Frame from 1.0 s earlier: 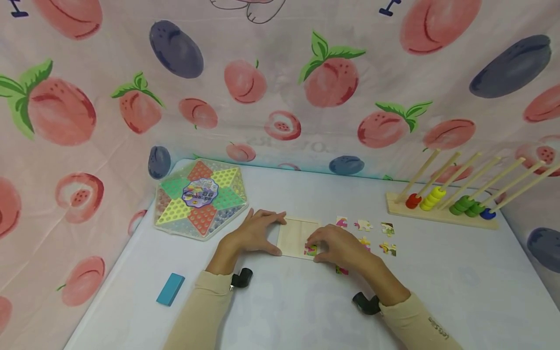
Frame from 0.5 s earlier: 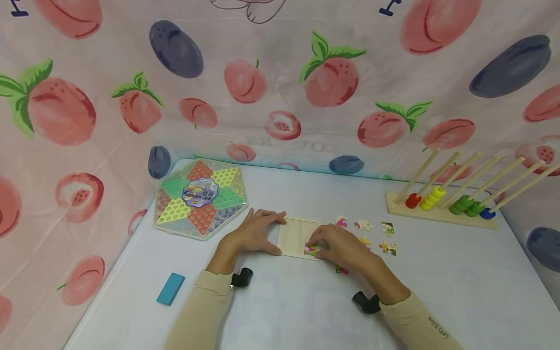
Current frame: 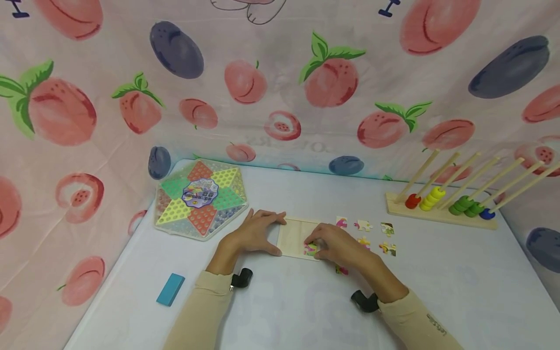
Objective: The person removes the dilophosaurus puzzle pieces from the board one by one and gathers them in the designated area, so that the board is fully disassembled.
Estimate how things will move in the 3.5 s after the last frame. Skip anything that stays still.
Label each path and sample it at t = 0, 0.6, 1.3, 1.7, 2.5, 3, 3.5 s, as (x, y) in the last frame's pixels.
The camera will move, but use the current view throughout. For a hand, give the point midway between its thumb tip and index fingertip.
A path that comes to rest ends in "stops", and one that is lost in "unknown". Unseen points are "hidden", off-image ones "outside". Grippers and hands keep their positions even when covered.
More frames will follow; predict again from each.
pink and green puzzle piece: (312, 249) (312, 250) (333, 231) (367, 229) (395, 270) stops
right hand: (310, 251) (311, 251) (331, 231) (366, 231) (393, 270) stops

